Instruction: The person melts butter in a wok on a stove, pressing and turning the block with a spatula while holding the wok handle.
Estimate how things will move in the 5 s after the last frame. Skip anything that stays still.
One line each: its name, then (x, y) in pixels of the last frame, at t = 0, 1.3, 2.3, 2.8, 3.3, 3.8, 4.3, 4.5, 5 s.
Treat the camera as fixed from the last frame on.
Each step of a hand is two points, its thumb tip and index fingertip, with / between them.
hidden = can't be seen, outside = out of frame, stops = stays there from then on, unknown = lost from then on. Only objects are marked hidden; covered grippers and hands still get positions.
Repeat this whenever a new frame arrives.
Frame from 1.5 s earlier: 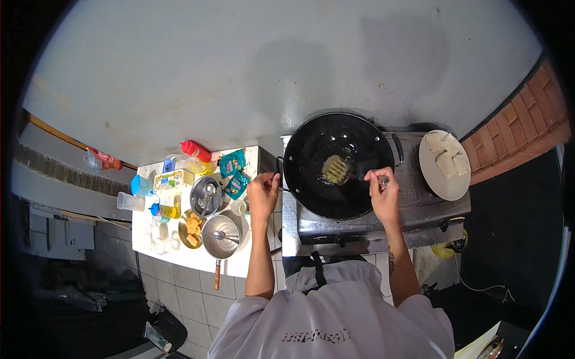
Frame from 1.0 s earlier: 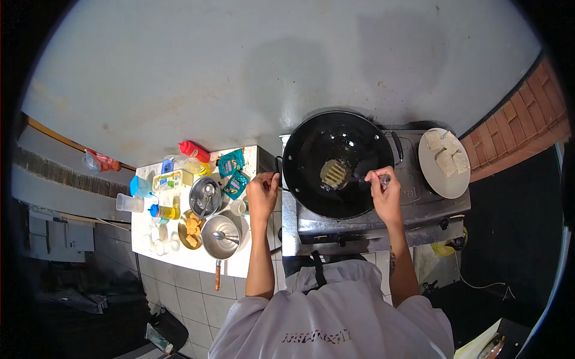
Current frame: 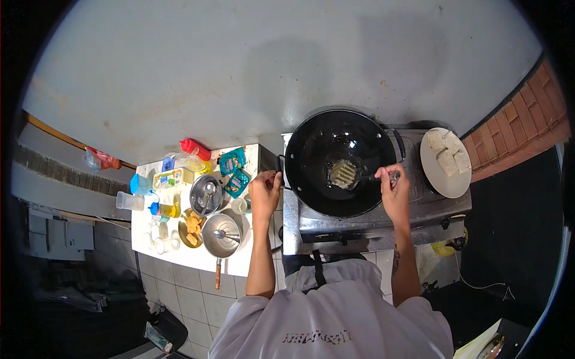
slotted metal spatula: (363, 178) (362, 174) (369, 169) (366, 169) (363, 165) (351, 167) (358, 176) stops
pale yellow square block: (343, 175) (341, 170) (335, 173) (333, 171) (326, 169) (311, 175) (331, 171) stops
right hand: (381, 170)/(382, 173) (377, 169)/(378, 172) (384, 162)/(388, 162) (374, 160)/(378, 161) (378, 160)/(379, 160) (367, 162)/(369, 162) (377, 168)/(379, 171) (379, 171)/(380, 174) (377, 166)/(378, 169)

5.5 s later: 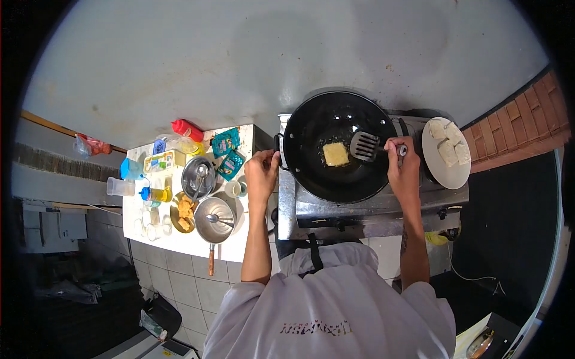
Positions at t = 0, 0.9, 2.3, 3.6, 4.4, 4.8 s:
slotted metal spatula: (378, 149) (360, 153) (378, 170) (375, 189) stops
pale yellow square block: (335, 154) (322, 153) (335, 150) stops
left hand: (278, 153)/(272, 152) (278, 153)/(273, 153) (278, 154)/(273, 153) (273, 217)/(263, 205) (269, 244)/(261, 232) (282, 251)/(276, 237)
right hand: (392, 143)/(393, 144) (380, 147)/(381, 148) (407, 168)/(407, 169) (398, 197)/(402, 185) outside unknown

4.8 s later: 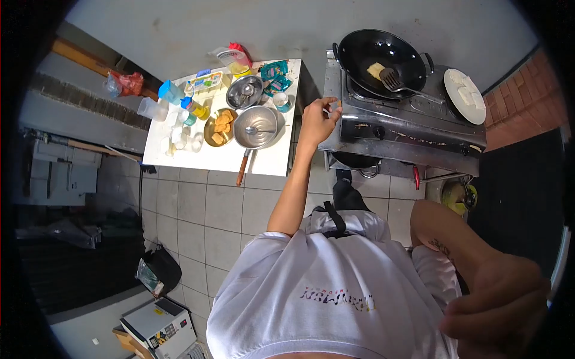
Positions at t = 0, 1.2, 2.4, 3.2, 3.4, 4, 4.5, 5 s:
left hand: (341, 110)/(335, 100) (343, 107)/(338, 97) (354, 109)/(350, 98) (364, 110)/(358, 99) (366, 111)/(362, 101) (376, 114)/(370, 103) (373, 113)/(368, 102) (364, 114)/(360, 103)

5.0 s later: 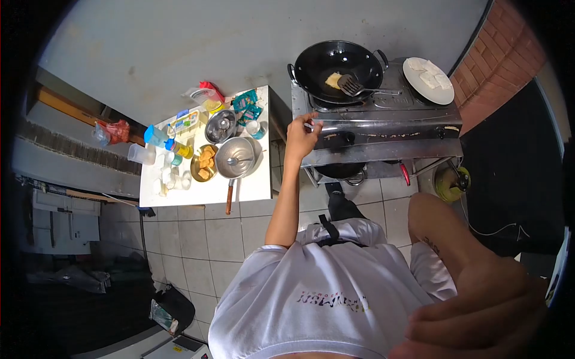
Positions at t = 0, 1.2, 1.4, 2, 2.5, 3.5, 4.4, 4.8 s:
slotted metal spatula: (368, 90) (368, 90) (368, 90) (368, 90) (368, 90) (369, 88) (358, 73) (368, 57)
pale yellow square block: (335, 81) (335, 81) (335, 81) (335, 81) (335, 81) (335, 81) (338, 65) (337, 57)
left hand: (321, 124)/(316, 115) (300, 123)/(295, 115) (303, 122)/(298, 113) (304, 123)/(299, 115) (304, 123)/(299, 115) (289, 79)/(284, 77) (290, 71)/(285, 74) (290, 73)/(285, 74)

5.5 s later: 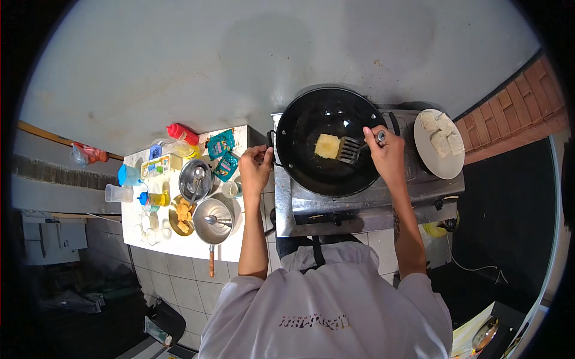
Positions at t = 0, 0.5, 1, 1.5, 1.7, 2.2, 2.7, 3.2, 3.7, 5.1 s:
slotted metal spatula: (362, 147) (358, 140) (356, 145) (349, 154) (349, 156) (353, 160) (357, 159) (353, 160) (346, 162) (355, 158)
pale yellow square block: (327, 146) (322, 143) (316, 146) (325, 147) (327, 149) (333, 154) (331, 153) (333, 155) (326, 155) (337, 154)
right hand: (365, 129)/(373, 140) (363, 122)/(372, 136) (372, 126)/(370, 138) (364, 144)/(369, 156) (363, 148)/(369, 158) (370, 153)/(376, 163) (379, 150)/(378, 164) (368, 152)/(374, 162) (359, 157)/(366, 166) (366, 152)/(374, 158)

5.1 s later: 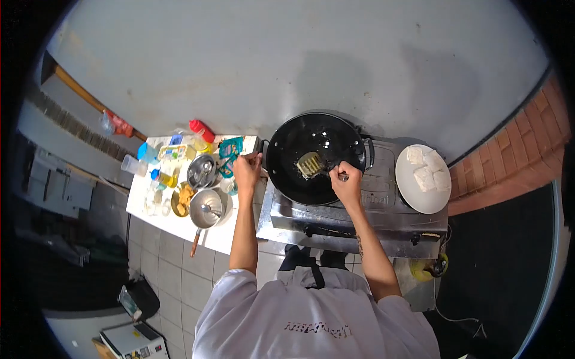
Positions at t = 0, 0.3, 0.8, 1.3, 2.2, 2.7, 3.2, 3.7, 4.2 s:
pale yellow square block: (309, 166) (315, 166) (307, 170) (308, 182) (302, 166) (302, 165) (301, 162) stops
right hand: (334, 168)/(341, 175) (341, 165)/(346, 172) (329, 171)/(334, 177) (330, 170)/(336, 178) (343, 178)/(339, 186) (337, 180)/(335, 185) (337, 181)/(336, 185) (333, 176)/(333, 181) (333, 175)/(333, 180)

